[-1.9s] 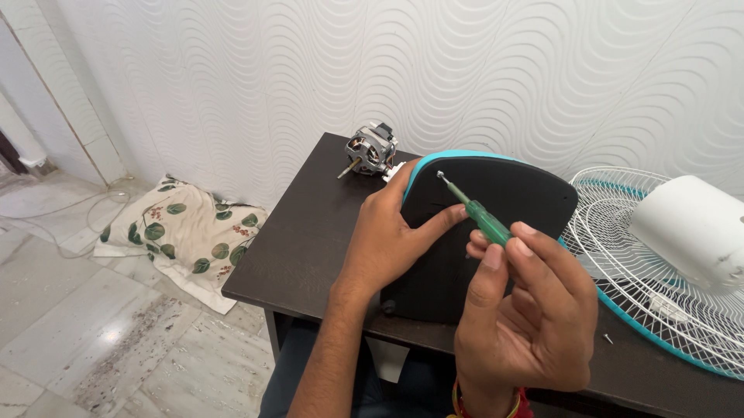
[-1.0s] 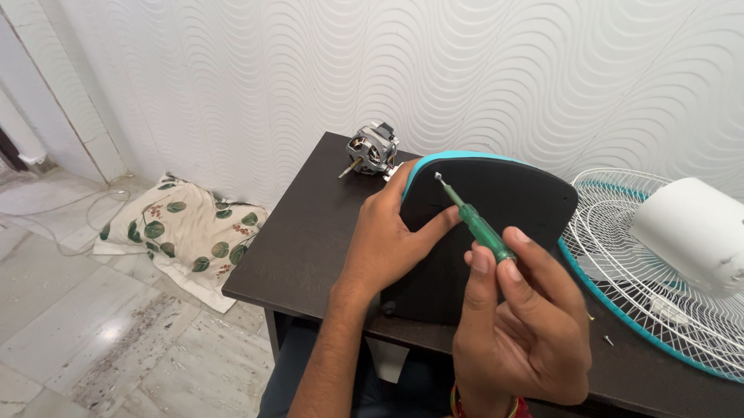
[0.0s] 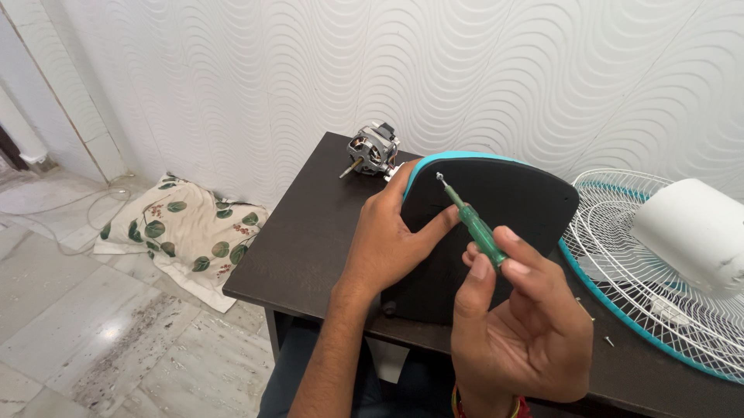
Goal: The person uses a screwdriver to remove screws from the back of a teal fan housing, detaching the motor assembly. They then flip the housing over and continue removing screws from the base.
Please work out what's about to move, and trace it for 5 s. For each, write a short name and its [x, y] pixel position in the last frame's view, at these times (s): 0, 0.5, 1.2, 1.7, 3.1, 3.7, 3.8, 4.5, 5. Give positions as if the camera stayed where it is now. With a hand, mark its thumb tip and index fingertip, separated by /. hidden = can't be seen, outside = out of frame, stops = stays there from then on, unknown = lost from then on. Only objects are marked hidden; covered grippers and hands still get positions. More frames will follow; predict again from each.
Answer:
green-handled screwdriver: [474, 223] [473, 224] [474, 223] [475, 221] [470, 221] [468, 221] [468, 221] [463, 219] [459, 220]
left hand: [458, 211]/[443, 173] [459, 211]/[445, 172] [459, 211]/[446, 174] [460, 210]/[444, 174] [428, 181]/[439, 166] [432, 183]/[437, 169] [432, 180]/[436, 163] [433, 184]/[434, 167] [426, 180]/[428, 169]
right hand: [484, 255]/[524, 254] [476, 251]/[500, 258] [486, 249]/[530, 249] [488, 253]/[508, 248] [481, 254]/[509, 249] [477, 260]/[518, 247] [477, 259]/[516, 249] [471, 256]/[500, 245] [463, 255]/[491, 251]

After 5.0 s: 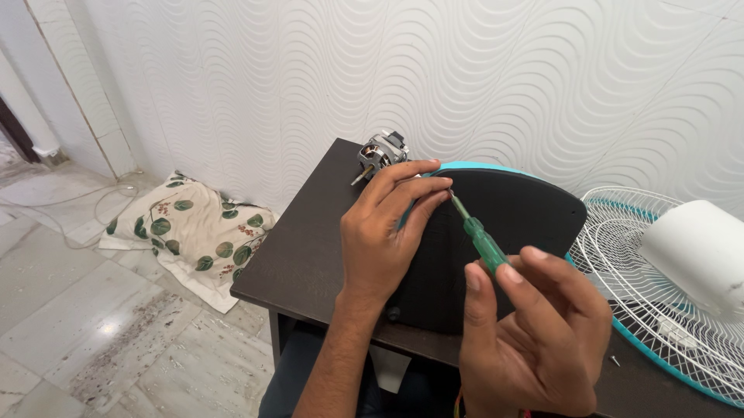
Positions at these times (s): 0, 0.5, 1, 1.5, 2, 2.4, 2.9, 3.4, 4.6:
right hand: [479, 269]/[509, 266] [496, 261]/[537, 255] [482, 258]/[517, 260] [475, 263]/[514, 258] [479, 263]/[517, 253] [487, 264]/[514, 255] [473, 267]/[501, 264] [478, 268]/[505, 261] [483, 272]/[527, 266]

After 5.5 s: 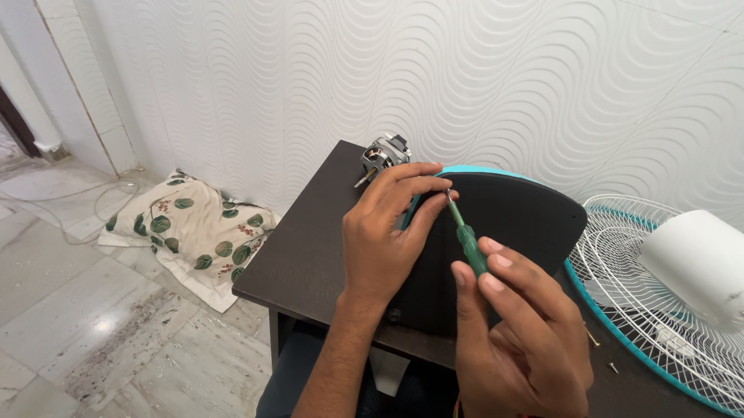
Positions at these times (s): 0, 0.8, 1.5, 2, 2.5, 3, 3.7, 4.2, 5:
green-handled screwdriver: [466, 236] [538, 274] [601, 307] [708, 400] outside [663, 411] [673, 417] [657, 412] [689, 413]
small silver screw: [448, 193] [457, 187] [543, 243] [647, 345] [641, 368] [637, 383] [631, 377] [631, 379] [617, 373]
left hand: [447, 195]/[445, 186] [456, 193]/[456, 176] [534, 246]/[536, 183] [635, 349]/[662, 280] outside/[612, 341] outside/[608, 346] outside/[606, 344] outside/[614, 347] outside/[630, 360]
right hand: [455, 274]/[485, 274] [536, 241]/[535, 222] [542, 256]/[553, 238] [642, 362]/[641, 344] [642, 406]/[638, 392] [636, 392]/[637, 380] [643, 392]/[648, 378] [636, 391]/[633, 377] [664, 388]/[678, 371]

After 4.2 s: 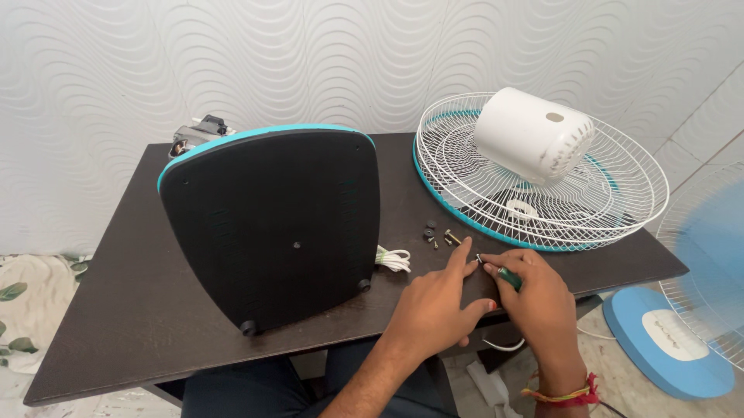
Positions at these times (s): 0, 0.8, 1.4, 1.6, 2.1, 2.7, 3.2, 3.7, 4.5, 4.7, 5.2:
green-handled screwdriver: [509, 278] [526, 268] [478, 290] [444, 293] [403, 289] [395, 287] [400, 293] [399, 291] [375, 306] [374, 319] [352, 188]
teal and black fan base with motor: [279, 224] [279, 224] [279, 224] [279, 224] [303, 222] [328, 207] [343, 206] [356, 203] [333, 219] [324, 218] [310, 224]
left hand: [487, 308]/[460, 242] [483, 298]/[471, 248] [182, 249]/[162, 241] [188, 275]/[153, 252] [271, 324]/[234, 287] [270, 283]/[245, 252] [317, 278]/[258, 211] [343, 280]/[271, 211] [285, 245]/[249, 190] [264, 242]/[236, 188] [284, 230]/[249, 148]
right hand: [490, 268]/[487, 258] [505, 257]/[512, 237] [448, 286]/[441, 275] [411, 295]/[410, 288] [370, 286]/[375, 261] [362, 284]/[379, 275] [364, 290]/[378, 305] [366, 286]/[376, 303] [347, 303]/[345, 318] [350, 303]/[342, 303] [346, 178]/[347, 172]

